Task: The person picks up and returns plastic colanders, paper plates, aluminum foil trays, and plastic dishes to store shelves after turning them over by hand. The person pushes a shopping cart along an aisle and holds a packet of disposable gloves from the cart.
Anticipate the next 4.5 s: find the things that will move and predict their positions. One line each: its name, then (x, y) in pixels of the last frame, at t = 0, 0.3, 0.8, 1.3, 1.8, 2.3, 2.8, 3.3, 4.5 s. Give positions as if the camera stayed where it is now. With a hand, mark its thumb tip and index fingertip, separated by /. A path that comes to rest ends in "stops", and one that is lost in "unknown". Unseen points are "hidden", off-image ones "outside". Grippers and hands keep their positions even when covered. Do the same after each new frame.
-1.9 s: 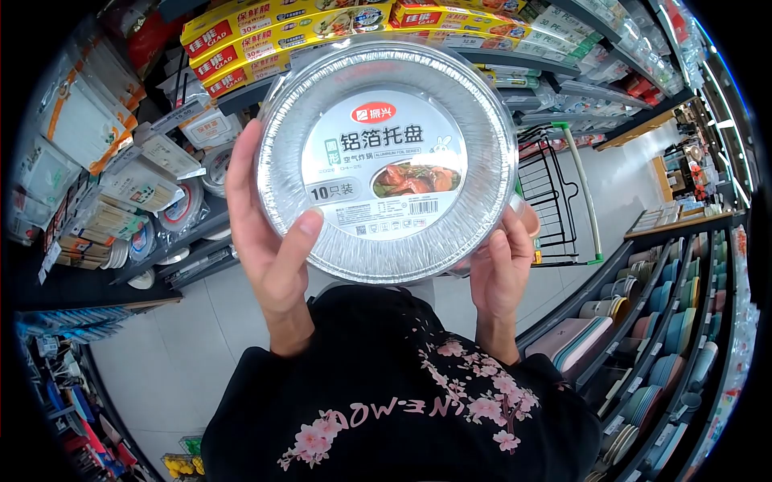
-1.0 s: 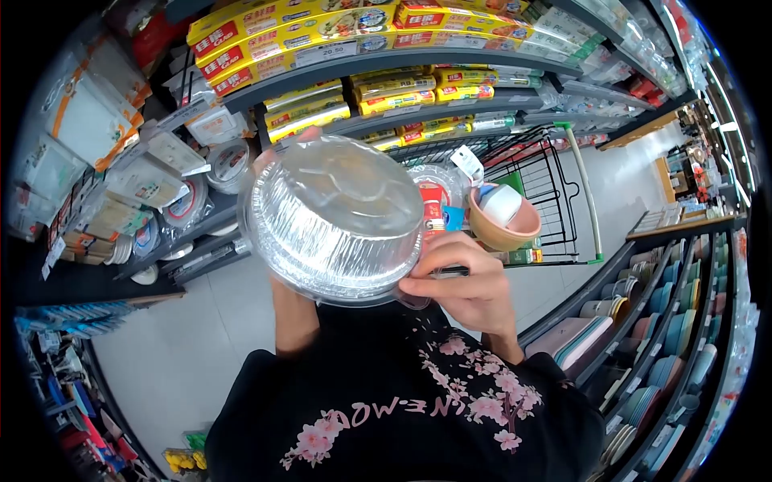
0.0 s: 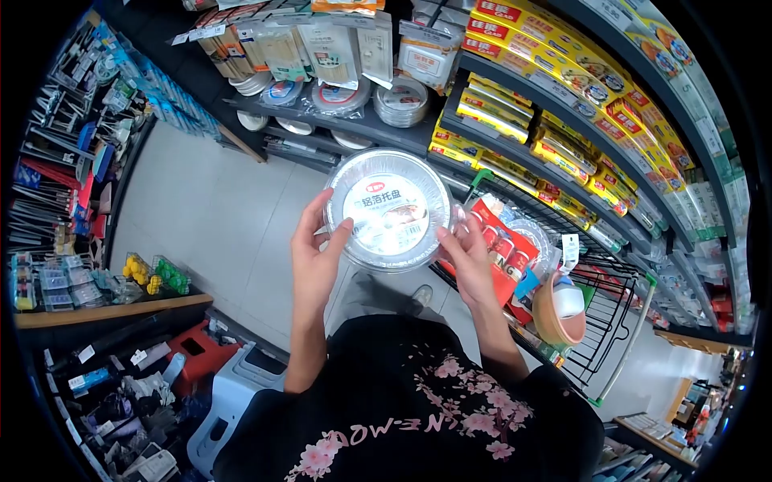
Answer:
pack of round aluminum foil trays: (386, 208) (348, 187) (361, 145) (390, 98) (396, 96) (401, 99) stops
left hand: (351, 223)/(336, 191) (310, 191)/(299, 167) (327, 149)/(329, 144) (370, 108)/(364, 97) (383, 109)/(382, 86) (382, 119)/(389, 107) (396, 140)/(410, 147) (471, 290)/(484, 277) (524, 233)/(520, 214)
right hand: (444, 228)/(450, 210) (390, 201)/(402, 190) (386, 154)/(399, 158) (409, 106)/(418, 110) (402, 112)/(422, 94) (386, 119)/(401, 111) (397, 145)/(411, 148) (477, 296)/(485, 280) (543, 250)/(556, 251)

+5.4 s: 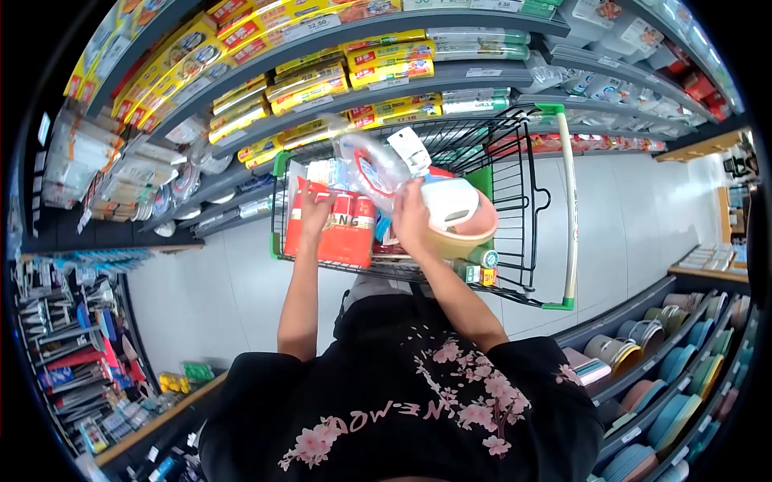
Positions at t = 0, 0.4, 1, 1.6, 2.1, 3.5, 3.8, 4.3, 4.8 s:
bag of white plastic plates with red label: (372, 169) (380, 186) (240, 272) (161, 358) (139, 308) (127, 257) (127, 276) (149, 262) (170, 207)
left hand: (338, 193)/(310, 181) (322, 206)/(293, 190) (205, 312)/(204, 299) (162, 407)/(159, 392) (124, 356)/(128, 345) (110, 294)/(105, 290) (117, 300)/(118, 300) (130, 279)/(136, 278) (159, 227)/(157, 220)
right hand: (402, 197)/(407, 187) (438, 207)/(449, 199) (277, 253)/(279, 227) (153, 334)/(146, 310) (144, 274)/(144, 262) (138, 236)/(137, 229) (133, 248)/(135, 242) (160, 241)/(164, 233) (181, 199)/(185, 188)

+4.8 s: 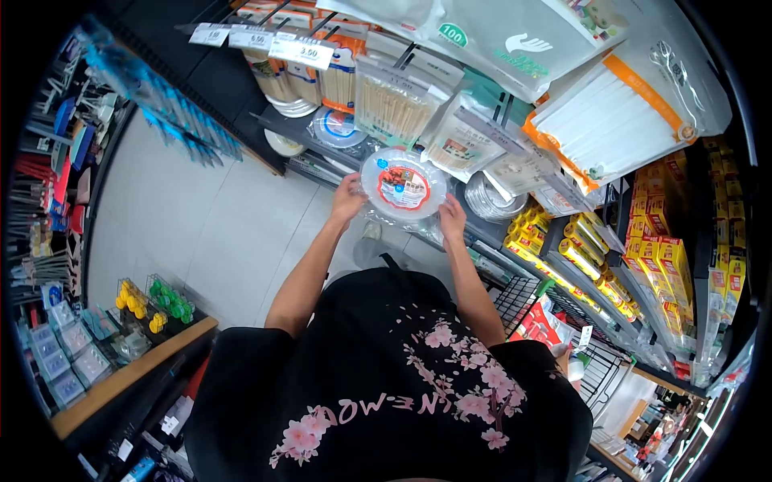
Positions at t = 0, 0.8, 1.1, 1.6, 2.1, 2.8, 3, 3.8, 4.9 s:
bag of white plastic plates with red label: (403, 186) (420, 170) (420, 170) (420, 172) (429, 170) stops
left hand: (370, 197)/(362, 175) (399, 203)/(404, 174) (396, 185)/(403, 163) (404, 179)/(407, 163) (407, 188)/(408, 169) (510, 406)/(552, 350) (522, 428)/(563, 385) (570, 443)/(582, 415) (593, 376)/(591, 357)
right hand: (441, 205)/(448, 194) (412, 215)/(414, 187) (426, 198)/(420, 177) (428, 191)/(425, 171) (410, 207)/(424, 181) (511, 405)/(557, 349) (529, 426)/(563, 377) (565, 440)/(580, 414) (591, 377)/(594, 357)

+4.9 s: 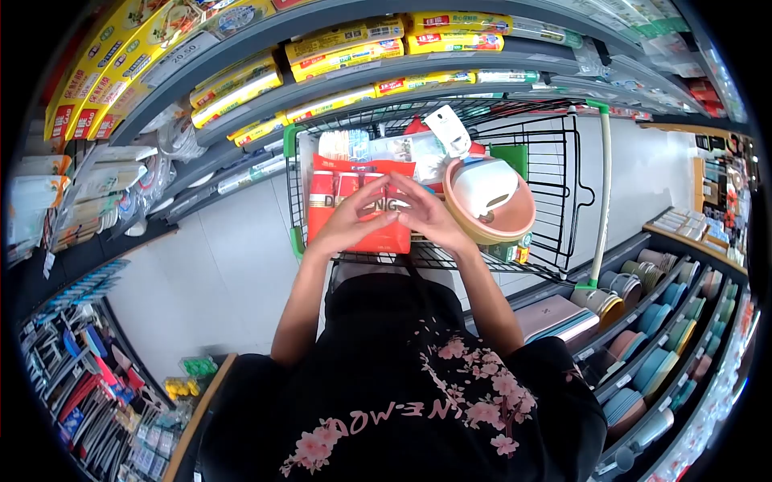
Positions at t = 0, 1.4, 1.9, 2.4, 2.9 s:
white packet of disposable gloves: (407, 152) (425, 153) (402, 144) (385, 166) (363, 275)
left hand: (397, 216)/(390, 178) (409, 159)/(404, 152) (379, 169)/(368, 158) (367, 201)/(358, 172) (352, 289)/(360, 282)
right hand: (399, 218)/(396, 174) (442, 160)/(452, 138) (457, 167)/(459, 161) (464, 180)/(450, 176) (485, 256)/(435, 240)

